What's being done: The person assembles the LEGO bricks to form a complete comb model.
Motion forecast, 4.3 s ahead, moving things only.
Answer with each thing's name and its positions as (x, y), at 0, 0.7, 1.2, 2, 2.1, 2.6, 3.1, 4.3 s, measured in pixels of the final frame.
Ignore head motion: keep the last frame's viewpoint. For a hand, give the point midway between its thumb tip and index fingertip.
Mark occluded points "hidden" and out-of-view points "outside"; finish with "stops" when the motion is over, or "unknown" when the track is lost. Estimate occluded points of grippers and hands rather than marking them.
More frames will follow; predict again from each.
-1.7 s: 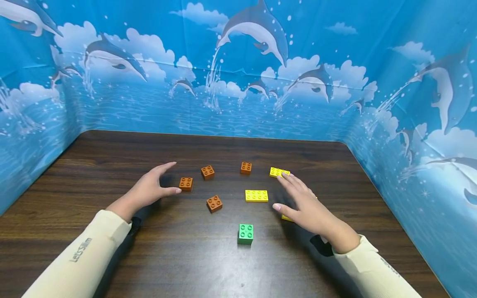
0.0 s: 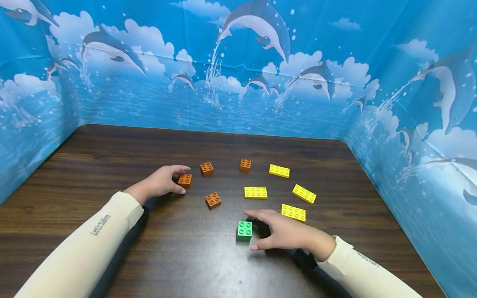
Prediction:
orange-brown 2x2 brick: (185, 180) (185, 180) (186, 180) (188, 172) (189, 171) (201, 173) (214, 187) (243, 222)
left hand: (182, 180) (184, 180) (182, 181) (184, 174) (185, 173) (195, 175) (209, 188) (236, 225)

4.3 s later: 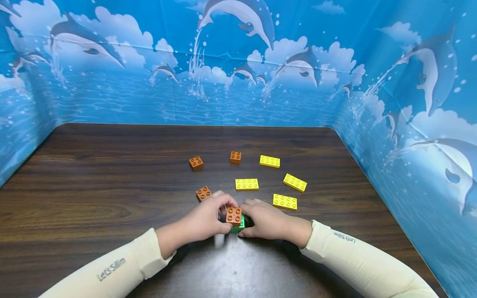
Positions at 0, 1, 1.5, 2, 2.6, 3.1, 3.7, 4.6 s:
right hand: (233, 228) (232, 227) (234, 225) (236, 220) (236, 222) (236, 221) (236, 222) (261, 199)

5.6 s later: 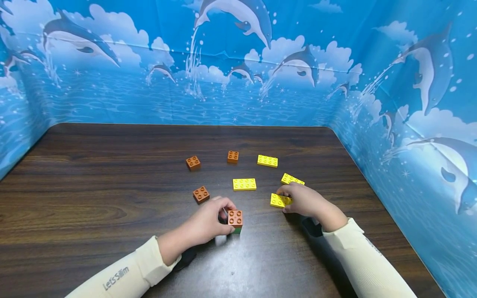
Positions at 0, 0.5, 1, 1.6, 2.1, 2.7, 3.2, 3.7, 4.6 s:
yellow 2x4 plate: (281, 201) (275, 197) (266, 196) (257, 204) (251, 210) (245, 215) stops
right hand: (275, 205) (269, 198) (258, 197) (250, 206) (243, 212) (239, 217) stops

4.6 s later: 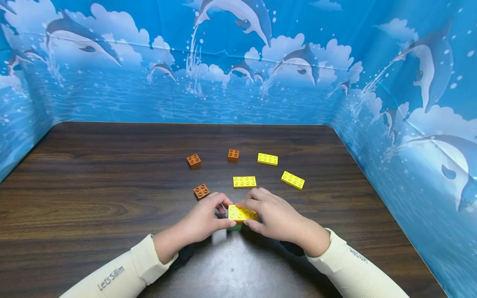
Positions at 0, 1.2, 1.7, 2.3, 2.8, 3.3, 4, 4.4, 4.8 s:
left hand: (229, 217) (227, 218) (227, 217) (208, 189) (199, 182) (197, 188) (197, 194) stops

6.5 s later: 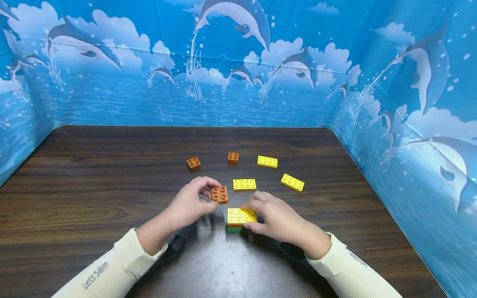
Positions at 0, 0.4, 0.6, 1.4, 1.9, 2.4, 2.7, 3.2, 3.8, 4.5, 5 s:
orange-brown 2x2 brick: (219, 195) (226, 205) (229, 207) (233, 212) stops
left hand: (213, 197) (220, 207) (223, 209) (225, 215) stops
right hand: (238, 219) (238, 219) (238, 219) (237, 219) (237, 219) (237, 220) (235, 215) (233, 214) (234, 215) (238, 200) (240, 183)

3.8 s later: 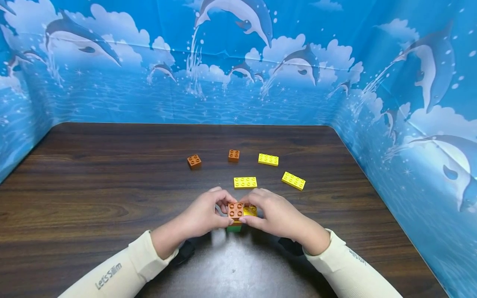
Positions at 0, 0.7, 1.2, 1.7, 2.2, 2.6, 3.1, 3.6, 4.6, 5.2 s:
yellow 2x4 plate: (245, 182) (245, 182) (245, 182) (245, 182) (245, 183) (245, 182) (248, 182) (252, 184) (252, 198) (248, 205)
right hand: (235, 213) (239, 198) (241, 182) (239, 181) (238, 184) (239, 184) (241, 185) (245, 187) (244, 202) (239, 209)

